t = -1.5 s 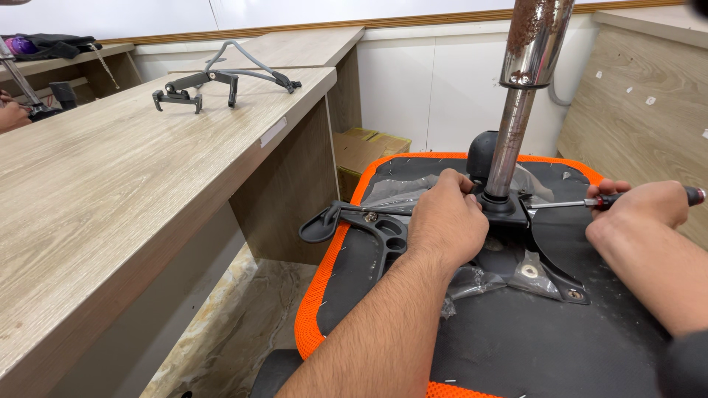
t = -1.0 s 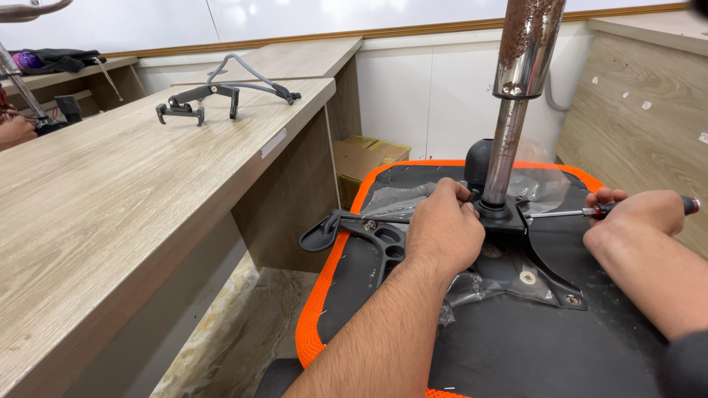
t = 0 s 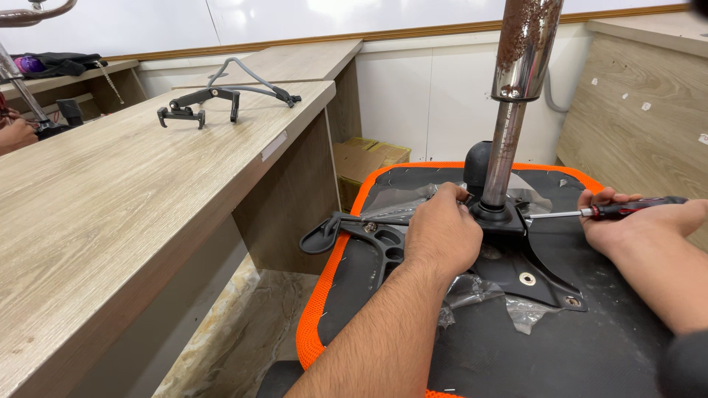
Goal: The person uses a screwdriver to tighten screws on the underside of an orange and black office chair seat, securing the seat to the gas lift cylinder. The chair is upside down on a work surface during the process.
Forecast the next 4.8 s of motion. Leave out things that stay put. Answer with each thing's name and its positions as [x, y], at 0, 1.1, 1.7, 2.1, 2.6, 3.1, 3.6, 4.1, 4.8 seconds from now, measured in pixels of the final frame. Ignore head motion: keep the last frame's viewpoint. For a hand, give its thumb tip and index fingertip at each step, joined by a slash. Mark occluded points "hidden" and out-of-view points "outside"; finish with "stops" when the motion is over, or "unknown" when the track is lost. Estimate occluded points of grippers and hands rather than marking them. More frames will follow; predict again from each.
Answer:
red and black screwdriver: [606, 211] [607, 210] [609, 196] [560, 181] [495, 198] [543, 189] [501, 243] [516, 240] [528, 237]
left hand: [462, 209]/[461, 199] [461, 209]/[461, 202] [464, 211]/[463, 202] [465, 211]/[464, 202] [469, 212]/[466, 206] [488, 203]/[469, 221] [479, 205]/[467, 223] [496, 232]/[473, 228] [484, 215]/[477, 216]
right hand: [690, 205]/[640, 203] [680, 220]/[646, 210] outside/[657, 179] [597, 138]/[570, 152] [484, 206]/[489, 198] [533, 184]/[523, 196] [496, 256]/[486, 241] [497, 238]/[498, 240] [501, 228]/[504, 239]

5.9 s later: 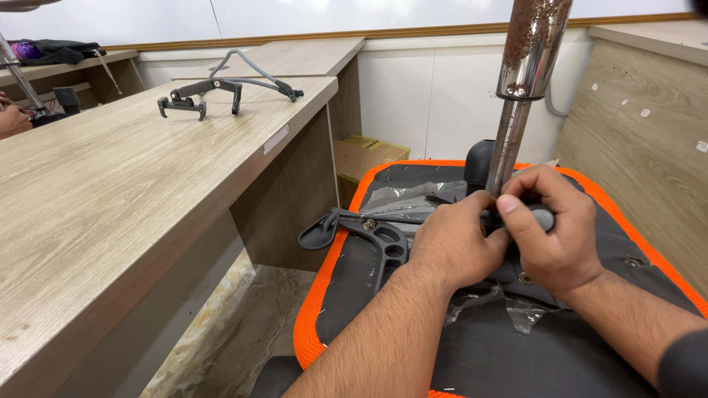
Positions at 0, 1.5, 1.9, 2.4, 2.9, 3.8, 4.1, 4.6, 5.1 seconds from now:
red and black screwdriver: [496, 219] [515, 222] [516, 221] [529, 220] [542, 216] [522, 213] [513, 207] stops
left hand: [513, 230]/[494, 211] [513, 227]/[506, 212] [513, 224]/[507, 212] [515, 220]/[514, 207] [519, 230]/[509, 224] [529, 232]/[506, 239] [518, 228]/[503, 240] [524, 221]/[503, 220] [518, 232]/[506, 226]
right hand: [503, 202]/[510, 202] [526, 201]/[517, 205] [528, 198]/[516, 201] [541, 191]/[526, 203] [591, 190]/[545, 195] [542, 180]/[540, 165] [511, 176]/[528, 156] [509, 180]/[523, 160] [528, 173]/[515, 158]

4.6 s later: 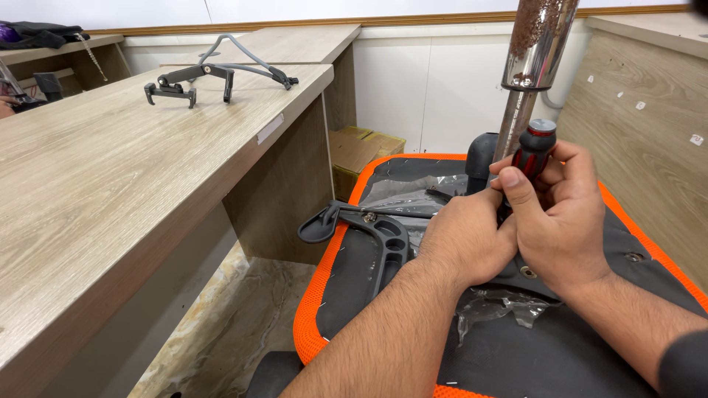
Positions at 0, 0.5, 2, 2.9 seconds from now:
left hand: [527, 212]/[504, 210] [519, 223]/[506, 216] [511, 222]/[502, 222] [510, 232]/[501, 226]
right hand: [513, 169]/[527, 149] [533, 163]/[519, 146] [526, 163]/[522, 153] [515, 170]/[523, 154]

